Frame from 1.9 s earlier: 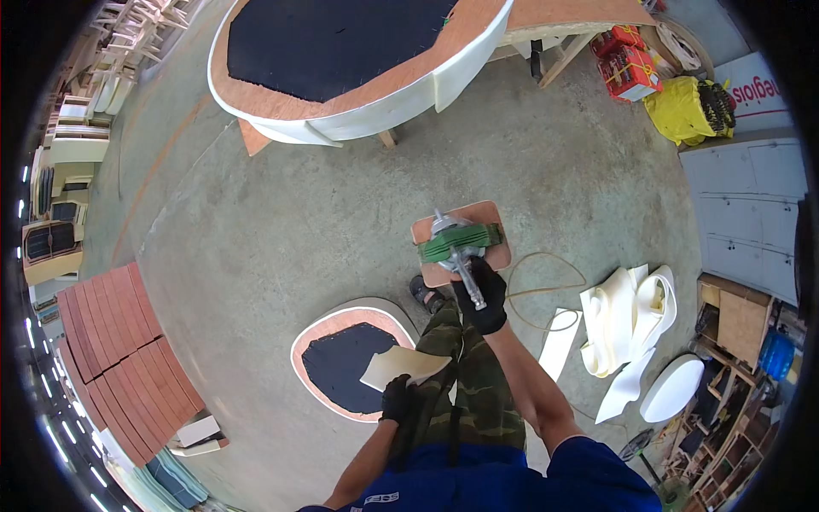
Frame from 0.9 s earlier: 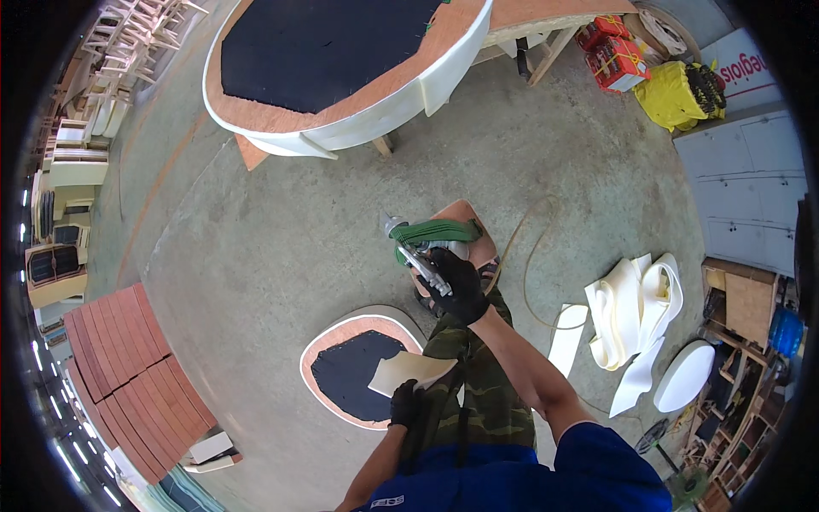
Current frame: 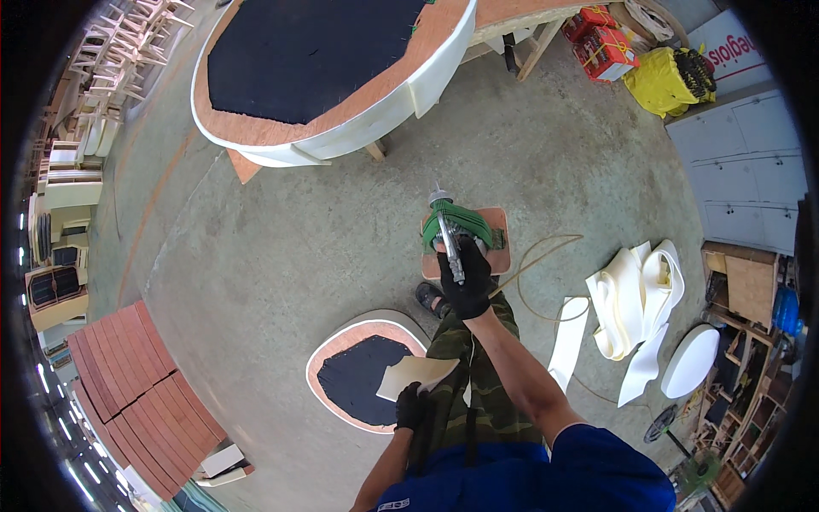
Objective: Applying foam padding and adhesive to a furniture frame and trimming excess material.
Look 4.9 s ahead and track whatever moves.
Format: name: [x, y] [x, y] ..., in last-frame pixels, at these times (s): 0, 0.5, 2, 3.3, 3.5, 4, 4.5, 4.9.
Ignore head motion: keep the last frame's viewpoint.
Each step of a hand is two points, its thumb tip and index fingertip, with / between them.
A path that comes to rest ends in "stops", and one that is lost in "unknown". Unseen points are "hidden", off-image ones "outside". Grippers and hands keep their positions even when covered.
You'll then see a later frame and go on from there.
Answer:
metal glue spray gun with green strap and wooden base: [458, 234] [507, 207] outside stops
white foam sheet: [415, 376] [418, 329] [448, 205] [394, 165] [393, 158] [386, 139] [385, 134] [383, 132]
left hand: [426, 392]/[419, 384] [407, 349]/[402, 342] [392, 222]/[396, 217] [389, 184]/[374, 175] [384, 166]/[384, 143] [374, 135]/[385, 108] [370, 129]/[382, 103] [369, 126]/[381, 100]
right hand: [439, 251]/[449, 241] [523, 179]/[525, 179] [467, 195]/[462, 190] [411, 160]/[411, 140] [406, 152]/[409, 127] [407, 132]/[417, 117] [406, 129]/[415, 114] [406, 129]/[410, 116]

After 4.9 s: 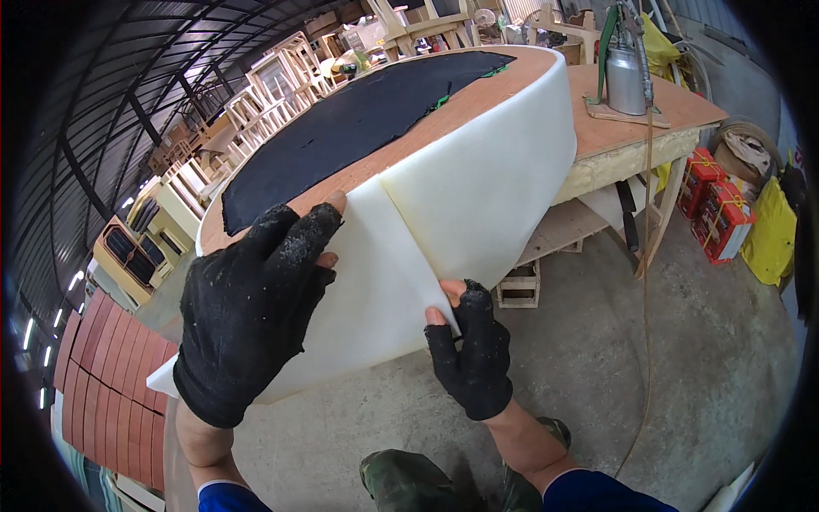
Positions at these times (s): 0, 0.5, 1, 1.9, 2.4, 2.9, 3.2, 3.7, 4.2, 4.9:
white foam sheet: [356, 297] [344, 304] [351, 303] [345, 314] [351, 318] [350, 321] [351, 323] [347, 333] stops
left hand: [310, 266]/[332, 207] [324, 282]/[311, 206] [324, 266]/[325, 210] [324, 260]/[328, 211] [322, 255]/[331, 204] [323, 257]/[334, 203] [326, 255]/[336, 206] [325, 257]/[334, 208] [328, 257]/[337, 208] [328, 245]/[306, 208]
right hand: [427, 313]/[441, 287] [432, 319]/[442, 297] [430, 313]/[440, 299] [435, 299]/[446, 301] [425, 306]/[438, 305] [432, 305]/[442, 302] [435, 300]/[448, 299] [410, 257]/[431, 244] [411, 222]/[419, 212] [451, 265]/[473, 261]

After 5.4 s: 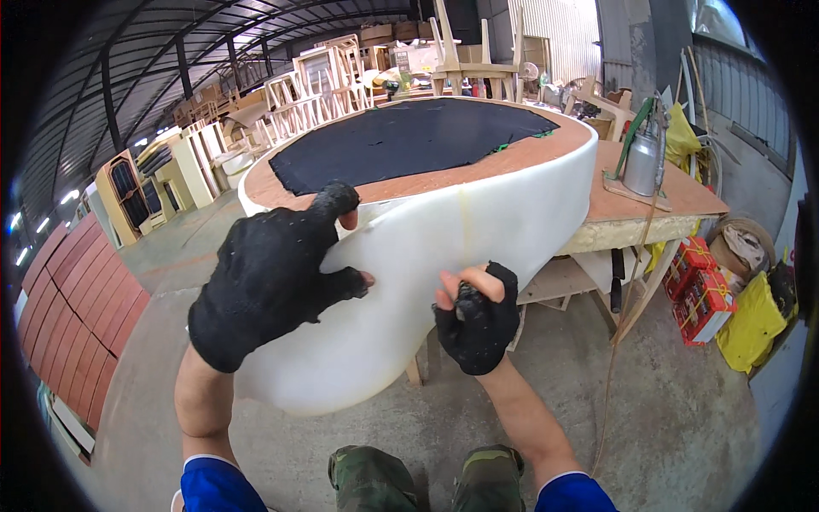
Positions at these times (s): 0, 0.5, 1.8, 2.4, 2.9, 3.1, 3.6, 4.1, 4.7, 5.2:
white foam sheet: [352, 314] [354, 289] [305, 273] [296, 267] [337, 262] [339, 265] [362, 249] [343, 255] [415, 248] [356, 255]
left hand: [364, 274]/[343, 227] [355, 252]/[356, 204] [240, 263]/[235, 249] [254, 240]/[251, 226] [244, 231]/[207, 206] [260, 273]/[222, 240] [431, 314]/[437, 271] [420, 283]/[427, 223] [476, 246]/[478, 181] [455, 301]/[466, 250]
right hand: [437, 290]/[444, 281] [404, 277]/[419, 237] [366, 271]/[348, 248] [327, 290]/[298, 259] [342, 292]/[315, 243] [406, 253]/[406, 191] [495, 257]/[496, 223] [478, 268]/[479, 225] [559, 313]/[561, 297] [612, 278]/[613, 255]

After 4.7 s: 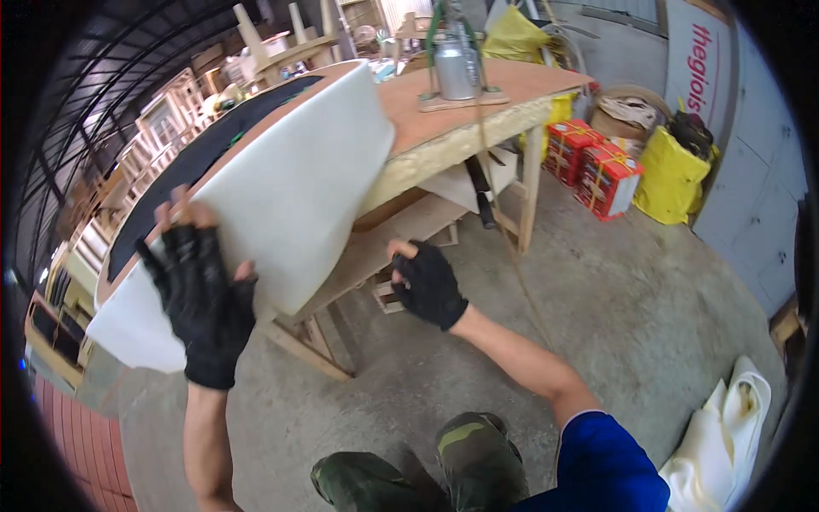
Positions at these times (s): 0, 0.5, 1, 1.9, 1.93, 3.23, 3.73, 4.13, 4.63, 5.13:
white foam sheet: [179, 288] [164, 312] [137, 337] [148, 335] [151, 333] [114, 351] [107, 349] [117, 347] [129, 343] [129, 344]
long knife with black handle: [479, 186] [478, 178] [479, 298] [150, 282] [143, 276] [173, 401] [238, 431] [209, 273] [188, 275] [185, 278]
left hand: [243, 251]/[202, 195] [257, 311]/[224, 264] [119, 335]/[91, 312] [127, 317]/[114, 305] [128, 317]/[116, 305] [124, 371]/[116, 348] [132, 393]/[113, 366] [109, 336]/[99, 314] [112, 329]/[109, 305] [113, 327]/[110, 305]
right hand: [406, 263]/[398, 246] [481, 194]/[472, 171] [499, 358]/[512, 350] [191, 388]/[204, 402] [185, 381]/[197, 395] [199, 412]/[214, 404] [229, 413]/[240, 409] [214, 398]/[224, 402] [211, 393]/[220, 397] [207, 395]/[218, 398]

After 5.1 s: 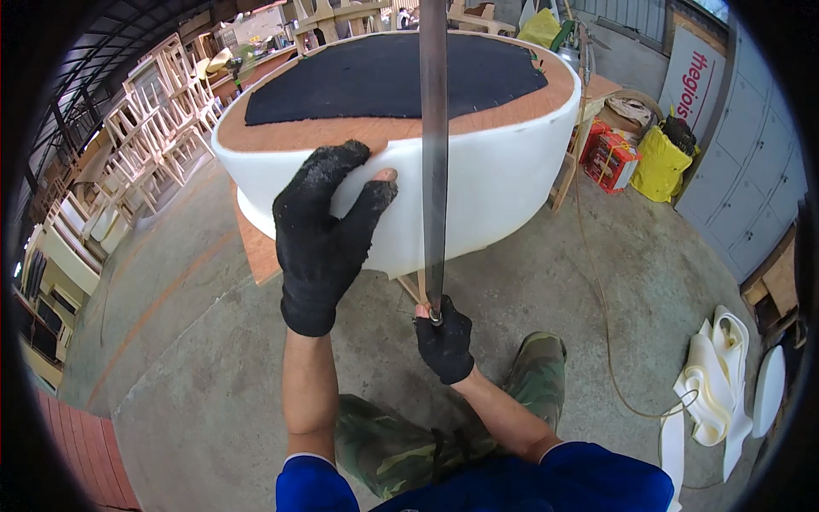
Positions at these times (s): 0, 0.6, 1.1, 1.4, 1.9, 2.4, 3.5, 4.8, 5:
white foam sheet: [467, 198] [473, 197] [477, 195] [481, 194] [482, 190] [480, 192] [480, 192] [468, 182] [468, 182]
long knife with black handle: [435, 160] [427, 192] [424, 184] [423, 204] [418, 195] [426, 284] [419, 308] [583, 289] [559, 259]
small white foam offcut: hidden hidden [385, 191] [392, 202] [402, 241] [413, 288] [400, 344] [353, 372] [397, 389]
left hand: [393, 182]/[361, 158] [391, 184]/[372, 167] [389, 206]/[365, 179] [395, 222]/[371, 197] [397, 259]/[380, 226] [415, 312]/[408, 283] [389, 389]/[381, 382] [319, 355]/[310, 348] [380, 385]/[375, 370]
right hand: [415, 307]/[424, 309] [413, 312]/[424, 317] [413, 312]/[424, 314] [416, 317]/[426, 322] [414, 312]/[424, 315] [422, 340]/[430, 340] [435, 359]/[440, 357] [504, 356]/[498, 364] [534, 298]/[541, 300]

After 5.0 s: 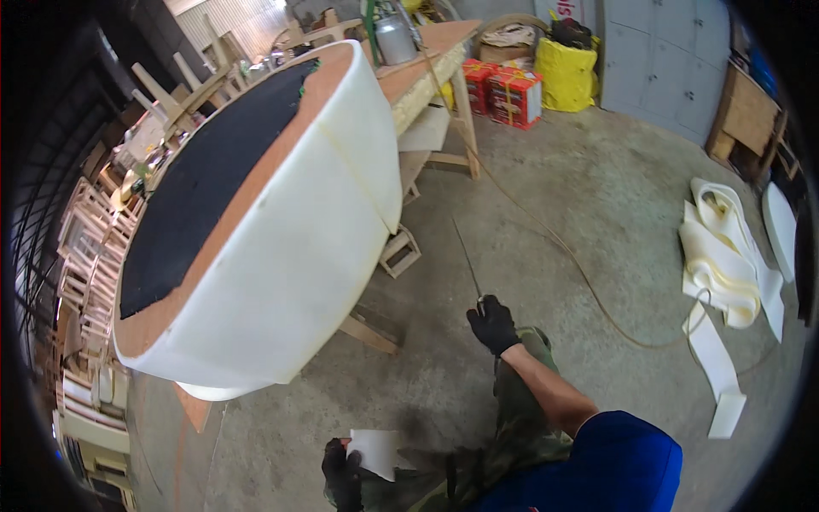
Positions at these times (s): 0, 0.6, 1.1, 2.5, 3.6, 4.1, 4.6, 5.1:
white foam sheet: [269, 282] [269, 282] [269, 282] [288, 305] [291, 302] [291, 301] [300, 307] [311, 301]
long knife with black handle: [467, 262] [418, 128] [423, 119] hidden hidden hidden hidden hidden
small white foam offcut: [374, 452] [412, 443] [449, 358] hidden hidden hidden hidden hidden
left hand: [357, 455]/[345, 444] [406, 478]/[394, 464] [443, 402]/[431, 386] [244, 361]/[226, 363] [258, 348]/[252, 350] [255, 348]/[247, 349] [278, 356]/[272, 358] [275, 350]/[272, 353]
right hand: [470, 306]/[480, 303] [426, 133]/[426, 126] [489, 313]/[456, 305] [220, 318]/[187, 312] [205, 315]/[176, 304] [207, 310]/[178, 302] [246, 341]/[228, 355] [261, 327]/[246, 338]

